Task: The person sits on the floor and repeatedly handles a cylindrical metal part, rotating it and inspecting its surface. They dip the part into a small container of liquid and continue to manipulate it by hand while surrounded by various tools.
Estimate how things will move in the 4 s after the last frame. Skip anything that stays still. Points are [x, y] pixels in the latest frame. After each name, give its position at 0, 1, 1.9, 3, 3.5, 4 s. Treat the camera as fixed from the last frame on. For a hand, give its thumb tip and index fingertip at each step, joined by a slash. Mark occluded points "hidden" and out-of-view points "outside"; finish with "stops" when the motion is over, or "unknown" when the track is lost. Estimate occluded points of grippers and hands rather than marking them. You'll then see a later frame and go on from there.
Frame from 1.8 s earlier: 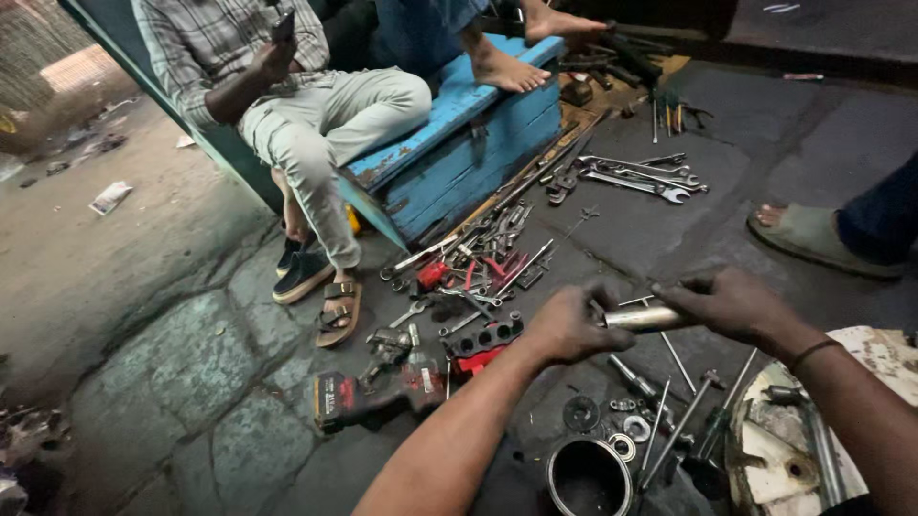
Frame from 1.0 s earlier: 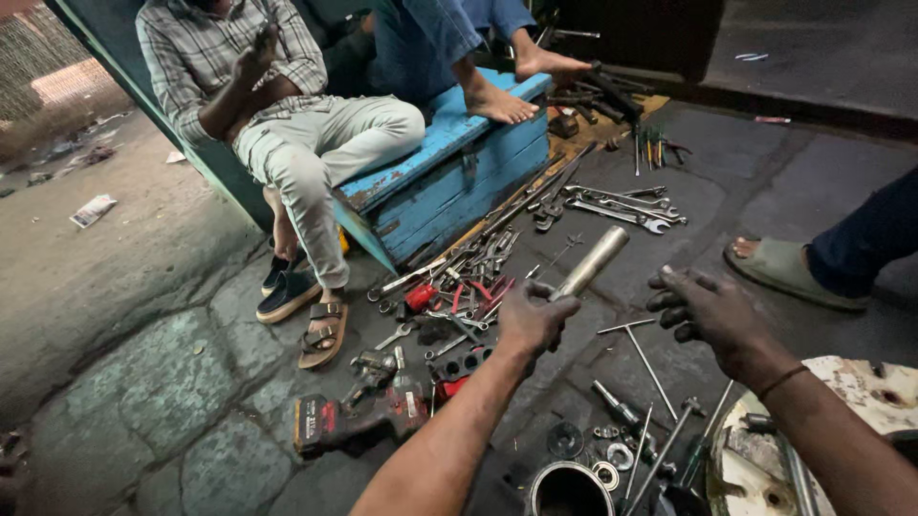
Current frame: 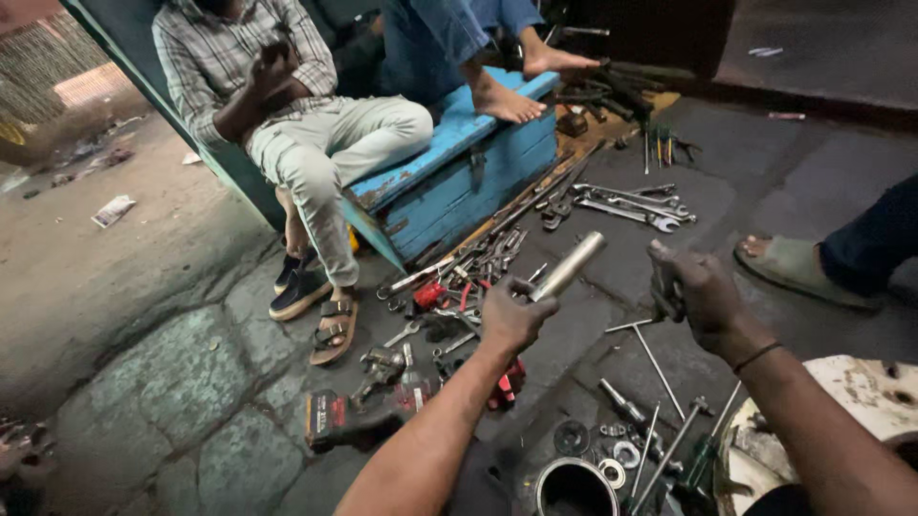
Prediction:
shiny steel cylinder: [567, 268] [588, 267] [635, 277] [674, 280] [671, 277] [622, 271]
dark metal connecting rod: [519, 291] [542, 285] [572, 296] [612, 303] [605, 303] hidden
left hand: [555, 304]/[534, 298] [575, 299]/[549, 292] [609, 312]/[588, 288] [650, 315]/[624, 298] [630, 323]/[611, 300] [594, 311]/[581, 307]
right hand: [660, 246]/[678, 292] [691, 215]/[703, 262] [655, 257]/[650, 275] [649, 282]/[646, 297] [633, 279]/[631, 301] [688, 254]/[707, 263]

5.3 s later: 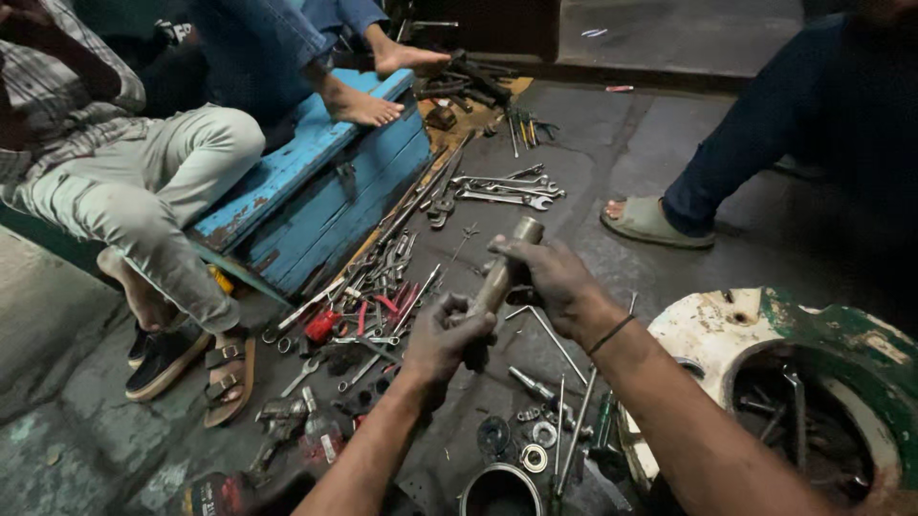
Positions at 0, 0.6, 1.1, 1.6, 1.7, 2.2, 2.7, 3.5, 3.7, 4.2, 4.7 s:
dark metal connecting rod: [462, 321] [461, 332] [457, 313] [483, 351] [484, 352] [495, 368] [486, 341] [485, 336] hidden hidden hidden
left hand: [487, 319]/[480, 312] [475, 322]/[470, 302] [476, 316]/[459, 296] [476, 312]/[487, 311] [478, 315]/[488, 312] [489, 325]/[495, 314] [483, 302]/[494, 301] [502, 316]/[501, 314] [502, 314]/[498, 308] [489, 315]/[488, 311] [491, 325]/[480, 316]
right hand: [501, 241]/[493, 252] [501, 235]/[494, 240] [492, 244]/[483, 250] [517, 230]/[499, 240] [521, 229]/[503, 239] [522, 234]/[501, 251] [533, 224]/[516, 245] [521, 229]/[521, 241] [523, 232]/[524, 240] [523, 232]/[517, 245] [511, 245]/[513, 252]

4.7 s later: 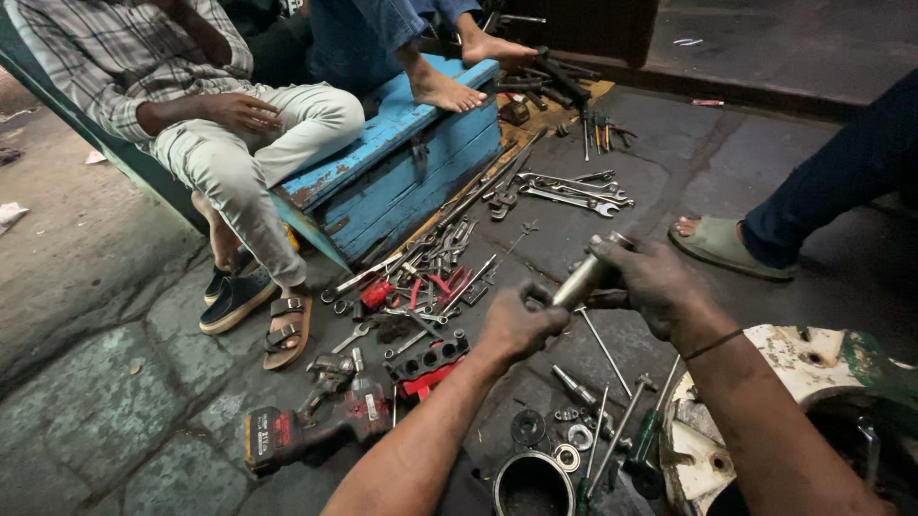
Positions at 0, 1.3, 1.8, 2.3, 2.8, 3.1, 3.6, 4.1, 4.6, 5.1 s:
shiny steel cylinder: [587, 275] [620, 289] [626, 292] [630, 292] [630, 296] [619, 326] [572, 478] [587, 476] [588, 480] [584, 483]
dark metal connecting rod: hidden [615, 369] [609, 378] [619, 380] [569, 363] [559, 390] [530, 515] [540, 510] outside outside
left hand: [563, 320]/[551, 309] [606, 331]/[611, 320] [601, 337]/[585, 314] [609, 320]/[625, 334] [587, 306]/[606, 329] [569, 345]/[600, 355] [537, 480]/[554, 483] [548, 481]/[560, 484] [553, 485]/[566, 496] [551, 488]/[566, 494]
right hand: [599, 243]/[596, 251] [622, 226]/[605, 240] [632, 230]/[609, 249] [639, 225]/[612, 244] [639, 242]/[650, 249] [642, 276]/[642, 278] [594, 441]/[589, 443] [599, 442]/[599, 440] [591, 440]/[592, 440] [595, 447]/[596, 443]

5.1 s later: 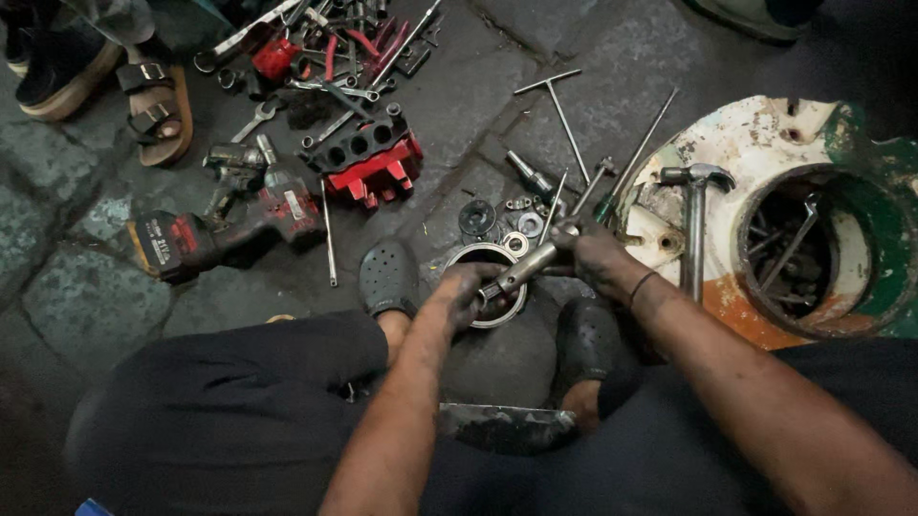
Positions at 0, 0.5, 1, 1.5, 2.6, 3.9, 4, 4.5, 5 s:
shiny steel cylinder: [532, 262] [535, 262] [536, 264] [530, 244] [581, 34] [476, 19] [382, 11] [215, 90] [241, 95]
dark metal connecting rod: [488, 294] [489, 293] [491, 298] [484, 294] [508, 140] [615, 43] outside [630, 96] [595, 152]
left hand: [498, 268]/[512, 272] [497, 268]/[509, 272] [498, 272]/[510, 275] [498, 263]/[506, 265] [490, 10]/[493, 5] outside/[528, 62] outside/[434, 40] [224, 50]/[260, 90] [236, 59]/[271, 91]
right hand: [550, 228]/[550, 224] [551, 229]/[551, 228] [551, 229]/[550, 220] [541, 210]/[534, 199] [538, 70]/[506, 56] outside/[598, 22] outside [548, 152]/[556, 147] [536, 226]/[558, 211]

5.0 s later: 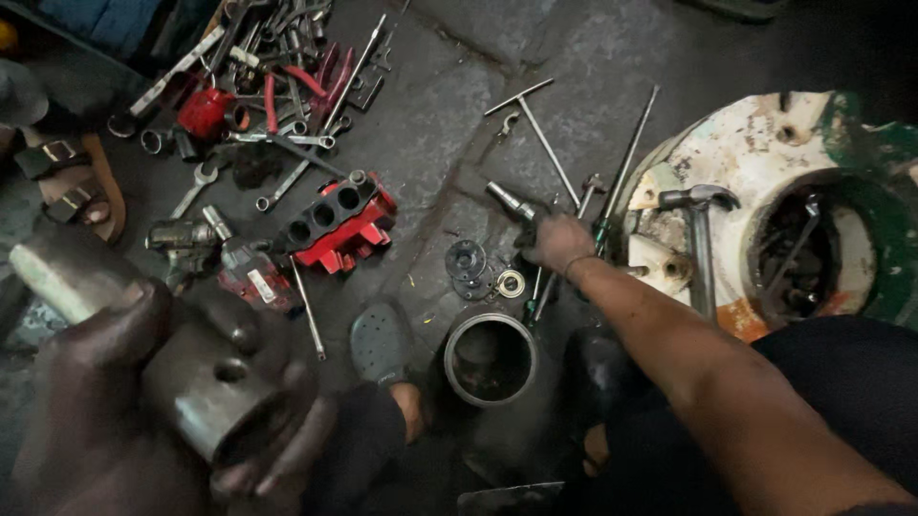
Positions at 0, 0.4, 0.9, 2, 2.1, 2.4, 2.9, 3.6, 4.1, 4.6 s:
shiny steel cylinder: [146, 348] [218, 299] [308, 251] [365, 182] [364, 169] [348, 122] [333, 146] [355, 187] [401, 165] [469, 127]
dark metal connecting rod: [587, 198] [565, 220] [663, 181] [587, 234] [540, 211] outside [522, 49] [530, 204] [577, 205] [612, 159]
left hand: [128, 297]/[189, 324] [216, 243]/[276, 303] [331, 201]/[358, 252] [402, 160]/[416, 178] [400, 150]/[415, 175] [386, 95]/[399, 123] [357, 113]/[380, 146] [390, 152]/[398, 179] [444, 131]/[454, 149] [519, 156]/[510, 158]
right hand: [524, 256]/[544, 234] [558, 196]/[543, 212] [674, 211]/[646, 168] [591, 164]/[502, 229] [559, 145]/[487, 184] outside outside/[276, 151] [507, 184]/[483, 196] [562, 175]/[524, 172] [607, 128]/[567, 144]

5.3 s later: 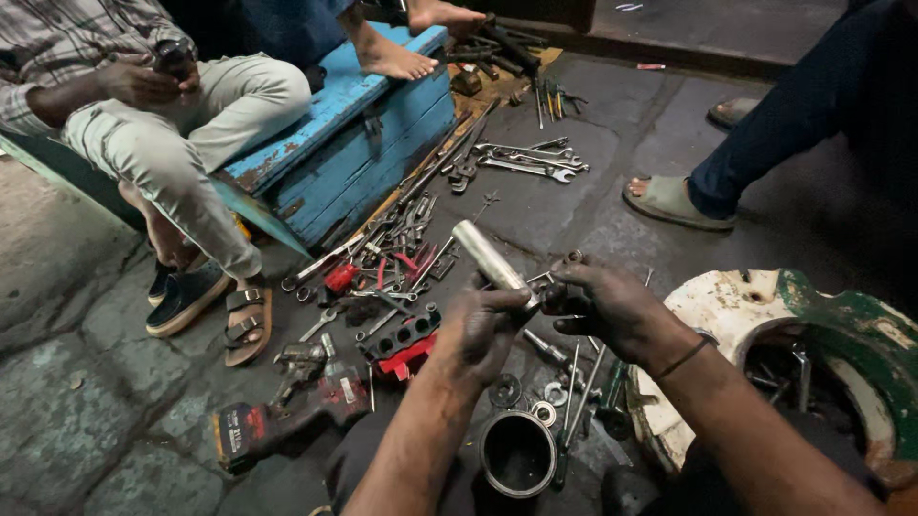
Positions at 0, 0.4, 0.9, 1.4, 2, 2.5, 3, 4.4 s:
shiny steel cylinder: [495, 267] [491, 254] [485, 225] [473, 229] [412, 253] [423, 262] [417, 264] [484, 279]
dark metal connecting rod: [565, 287] [570, 282] [581, 276] [549, 254] hidden hidden hidden hidden
left hand: [521, 297]/[511, 272] [521, 288]/[499, 243] [516, 245]/[509, 231] [508, 254]/[487, 233] [450, 267]/[444, 265] [454, 273]/[444, 267] [449, 277]/[448, 274] [505, 278]/[499, 272]
right hand: [564, 271]/[550, 280] [564, 263]/[549, 272] [571, 268]/[559, 261] [549, 280]/[533, 236] [540, 420]/[530, 402] [523, 434]/[511, 410] [529, 427]/[534, 405] [539, 303]/[533, 278]

